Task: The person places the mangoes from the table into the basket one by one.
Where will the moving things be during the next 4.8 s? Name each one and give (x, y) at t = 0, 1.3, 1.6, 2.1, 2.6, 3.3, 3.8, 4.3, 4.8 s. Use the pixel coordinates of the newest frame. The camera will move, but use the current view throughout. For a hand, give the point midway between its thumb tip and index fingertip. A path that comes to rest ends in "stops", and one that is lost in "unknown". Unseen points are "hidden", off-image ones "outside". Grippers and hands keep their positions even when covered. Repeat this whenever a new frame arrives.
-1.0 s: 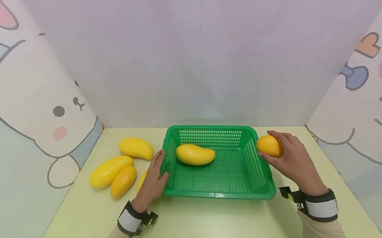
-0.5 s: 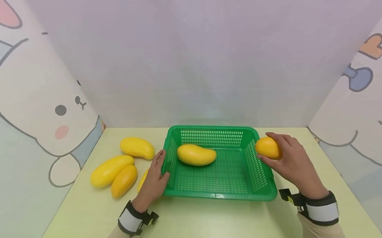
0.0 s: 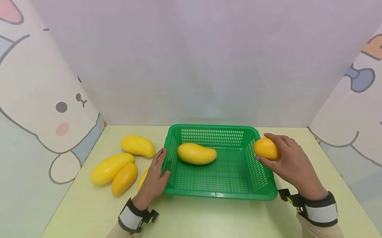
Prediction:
small orange mango: (267, 149) (242, 140) (235, 139) (228, 139) (225, 146) (227, 151) stops
right hand: (263, 147) (238, 141) (231, 140) (225, 143) (221, 148) (224, 153) stops

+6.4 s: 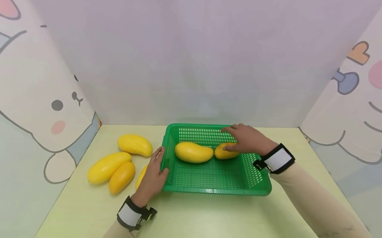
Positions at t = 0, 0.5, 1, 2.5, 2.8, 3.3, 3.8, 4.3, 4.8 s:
right hand: (225, 140) (238, 137) (248, 141) (263, 141) (267, 137) (265, 139) (257, 144) (252, 147) (251, 148)

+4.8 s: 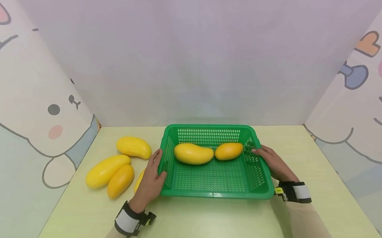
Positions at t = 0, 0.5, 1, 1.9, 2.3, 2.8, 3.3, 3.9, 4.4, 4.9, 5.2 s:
large yellow mango: (140, 182) (140, 182) (140, 182) (140, 182) (140, 182) (140, 182) (146, 188) (147, 185) (147, 186) (145, 182) (144, 177)
left hand: (166, 159) (166, 158) (153, 151) (155, 173) (159, 175) (161, 175) (164, 174) (162, 173) (163, 173) (160, 171) (157, 168)

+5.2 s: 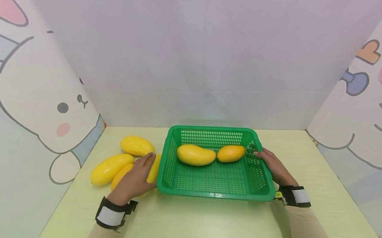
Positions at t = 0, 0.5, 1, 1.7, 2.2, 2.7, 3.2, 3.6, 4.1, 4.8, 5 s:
large yellow mango: (152, 172) (149, 166) (146, 160) (150, 160) (158, 163) (163, 165) (182, 167) (199, 169) (217, 169) (232, 173) (234, 174)

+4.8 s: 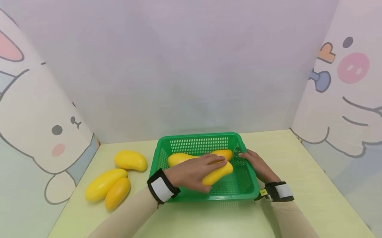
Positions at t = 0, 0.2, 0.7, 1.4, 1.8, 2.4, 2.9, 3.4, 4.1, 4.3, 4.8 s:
large yellow mango: (215, 173) (217, 173) (221, 177) (223, 183) (224, 184) (223, 184) (223, 184) (223, 185) (223, 185) (222, 186) (219, 184)
left hand: (221, 174) (223, 174) (227, 178) (230, 184) (230, 185) (230, 185) (231, 185) (231, 186) (231, 189) (231, 189) (230, 184)

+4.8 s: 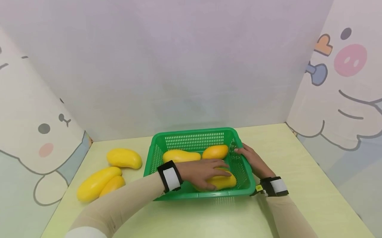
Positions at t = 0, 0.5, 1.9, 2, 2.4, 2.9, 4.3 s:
left hand: (226, 181) (223, 171) (163, 153) (160, 155) (154, 156) (128, 155) (126, 177)

